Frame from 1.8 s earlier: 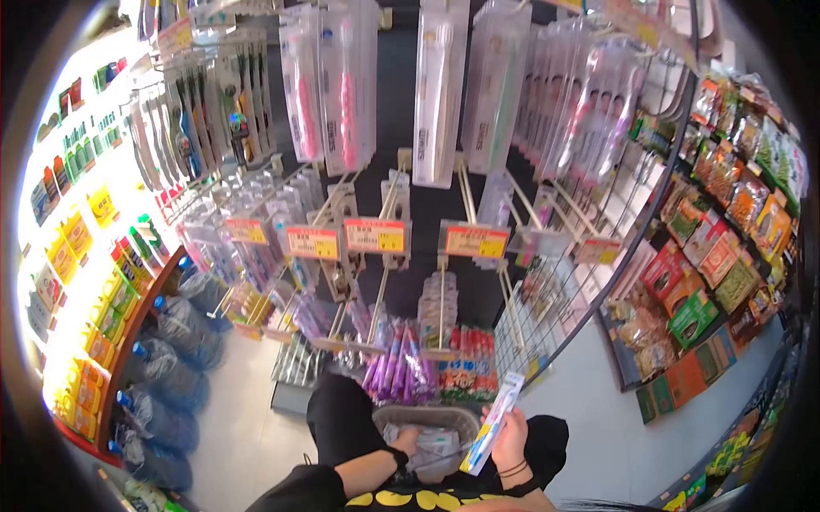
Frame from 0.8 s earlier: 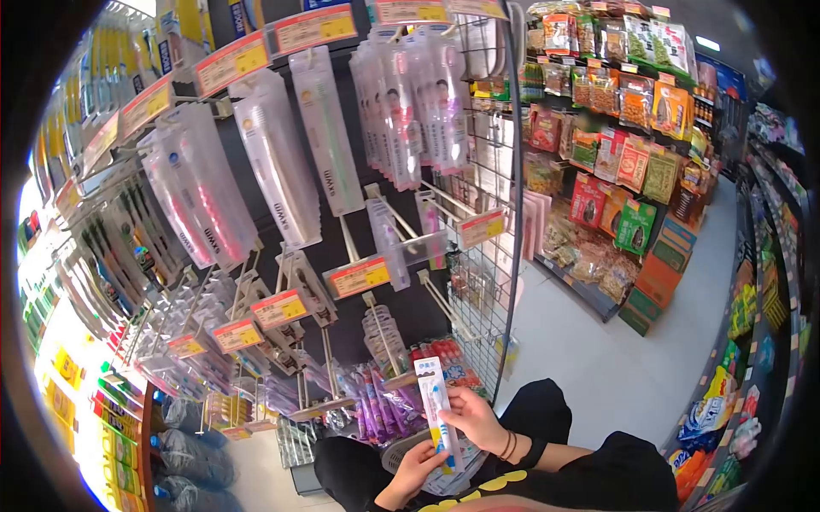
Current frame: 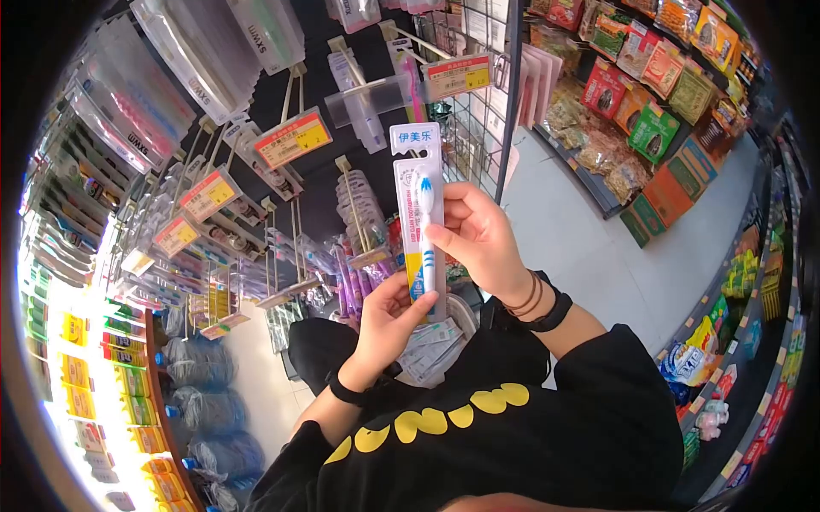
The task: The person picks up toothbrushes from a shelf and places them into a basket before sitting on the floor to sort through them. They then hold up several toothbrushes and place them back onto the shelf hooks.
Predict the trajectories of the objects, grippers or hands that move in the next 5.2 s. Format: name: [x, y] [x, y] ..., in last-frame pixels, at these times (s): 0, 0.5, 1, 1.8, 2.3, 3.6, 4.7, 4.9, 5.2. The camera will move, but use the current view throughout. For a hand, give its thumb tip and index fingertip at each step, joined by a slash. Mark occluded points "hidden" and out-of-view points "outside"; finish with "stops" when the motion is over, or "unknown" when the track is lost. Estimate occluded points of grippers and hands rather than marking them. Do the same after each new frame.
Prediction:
blue toothbrush in white and yellow pack: [420, 224] [382, 252] [320, 300] [329, 296] [337, 296] [381, 285] [328, 122] [321, 117] [312, 115]
left hand: [434, 298]/[430, 277] [391, 338]/[391, 313] [340, 364]/[339, 345] [345, 357]/[346, 339] [351, 355]/[354, 338] [399, 342]/[397, 325] [361, 321]/[362, 310] [356, 318]/[357, 309] [362, 311]/[363, 302]
right hand: [433, 231]/[431, 199] [365, 285]/[362, 250] [295, 332]/[287, 304] [307, 322]/[301, 297] [315, 316]/[309, 290] [383, 288]/[378, 260] [342, 140]/[343, 118] [340, 135]/[337, 115] [321, 131]/[324, 104]

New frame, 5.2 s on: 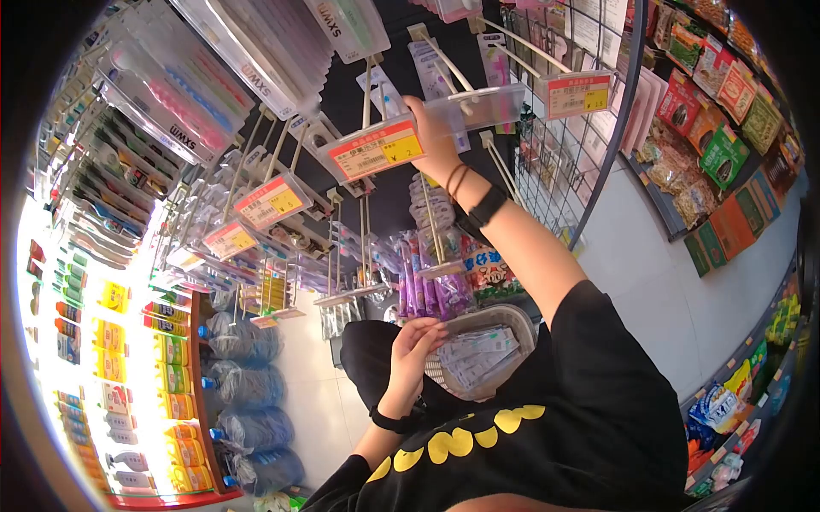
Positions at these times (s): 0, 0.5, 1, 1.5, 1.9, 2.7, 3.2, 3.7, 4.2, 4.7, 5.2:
blue toothbrush in white and yellow pack: [389, 109] [405, 130] stops
bunch of purple and green toothbrush packs: [437, 83] [437, 83] [437, 83] [437, 83] [437, 83] [437, 83] [444, 105] [448, 104] [445, 130] [447, 153] [460, 166]
left hand: [432, 331]/[434, 322] [439, 351]/[442, 342] [462, 367]/[466, 359] [447, 367]/[451, 363] [495, 340]/[501, 339] [515, 280]/[521, 264] [458, 96]/[433, 90] [473, 93]/[445, 80] [468, 102]/[457, 95] [483, 138]/[469, 119] [489, 140]/[481, 131]
right hand: [401, 129]/[406, 98] [464, 291]/[440, 285] [619, 446]/[596, 421] [509, 288]/[500, 287] [538, 280]/[529, 277] [553, 273]/[547, 270] [541, 284]/[534, 280] [537, 281]/[530, 278] [533, 284]/[526, 282] [518, 284]/[513, 283] [512, 283]/[508, 281]

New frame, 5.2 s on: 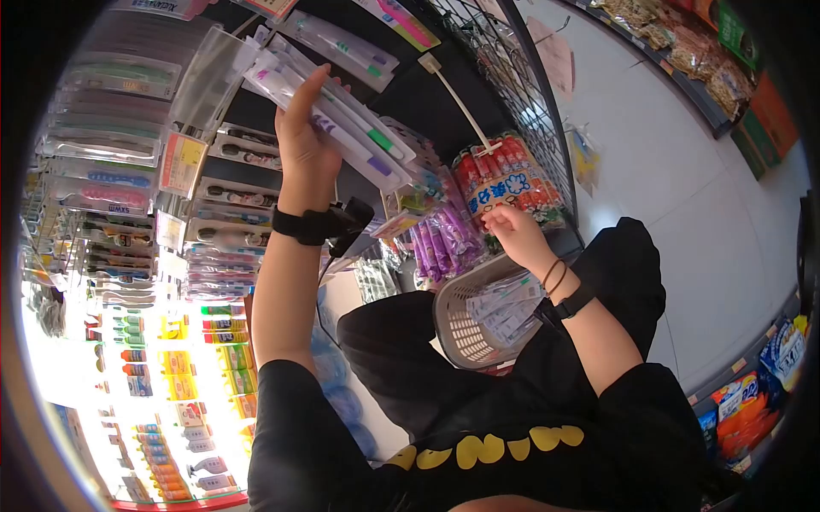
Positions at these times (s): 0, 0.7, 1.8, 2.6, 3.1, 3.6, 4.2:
bunch of purple and green toothbrush packs: [333, 113] [359, 105] [353, 147] [414, 202] [476, 300] [495, 319] hidden
left hand: [314, 74]/[321, 67] [314, 64]/[328, 54] [296, 102]/[313, 100] [431, 196]/[432, 187] [476, 286]/[474, 278] [482, 305]/[481, 288] [395, 264]/[408, 272]
right hand: [492, 223]/[488, 220] [487, 224]/[482, 221] [483, 237]/[479, 234] [489, 215]/[477, 215] [477, 305]/[467, 285] [475, 300]/[470, 288] [263, 112]/[259, 90]

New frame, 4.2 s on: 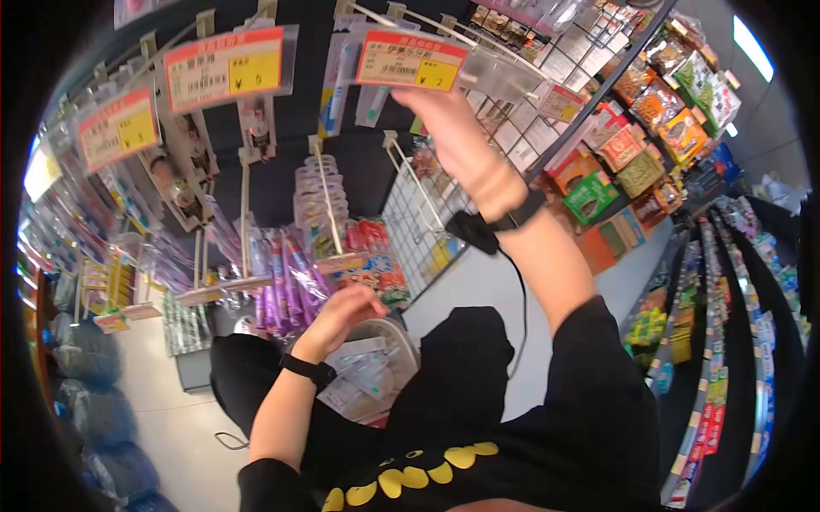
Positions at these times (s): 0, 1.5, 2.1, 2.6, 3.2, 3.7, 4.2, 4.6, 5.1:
bunch of blue and green toothbrush packs: [373, 100] [388, 101] [425, 83] [395, 100] [432, 146] [457, 161] [452, 191] [450, 219] [366, 348]
left hand: [366, 295]/[375, 306] [385, 315]/[386, 314] [387, 317]/[387, 316] [388, 321]/[387, 321] [397, 335]/[398, 334] [449, 233]/[443, 217] [439, 252]/[432, 238] [440, 279]/[428, 260] [280, 288]/[281, 282]
right hand: [399, 94]/[400, 73] [373, 62]/[387, 50] [397, 62]/[416, 64] [380, 70]/[393, 50] [419, 115]/[426, 81] [453, 130]/[456, 97] [469, 171]/[465, 146] [440, 240]/[440, 206] [379, 351]/[365, 339]

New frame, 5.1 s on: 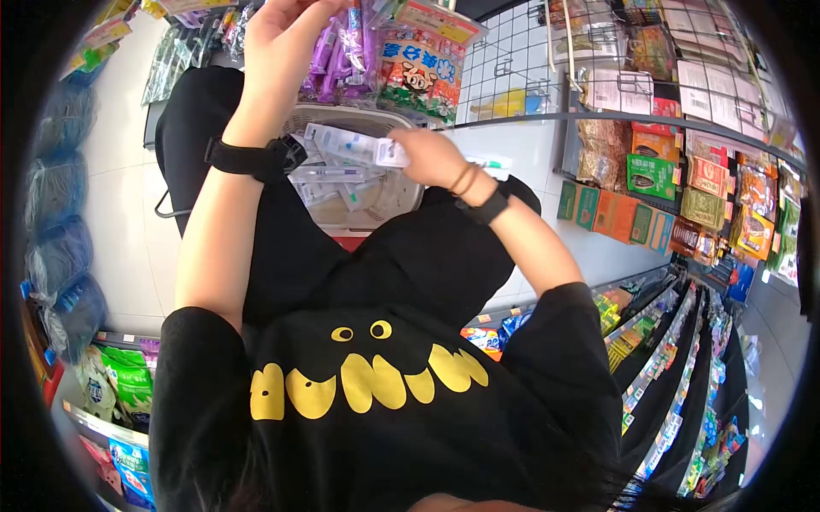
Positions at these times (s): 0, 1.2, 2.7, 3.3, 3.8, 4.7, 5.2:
left hand: [332, 5]/outside [396, 34]/[402, 38] unknown
right hand: [401, 161]/[392, 138] [660, 122]/[661, 101] [430, 130]/[423, 122] [426, 136]/[419, 125] [434, 136]/[428, 125] [441, 135]/[433, 127] [434, 134]/[429, 123]

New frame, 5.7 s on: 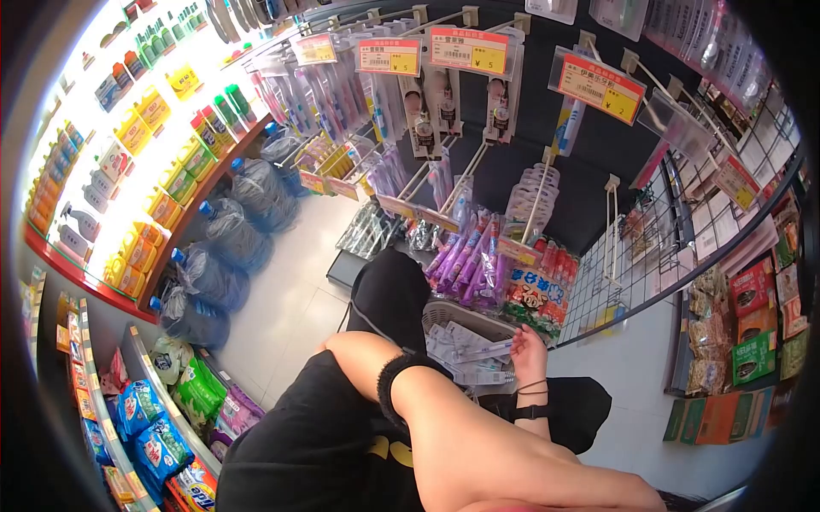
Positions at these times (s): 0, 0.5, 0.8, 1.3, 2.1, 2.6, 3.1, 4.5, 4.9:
left hand: outside outside/[605, 509] outside/[633, 508] outside outside outside/[542, 509] [543, 504]/[640, 486] [520, 420]/[545, 398] [522, 422]/[540, 409]

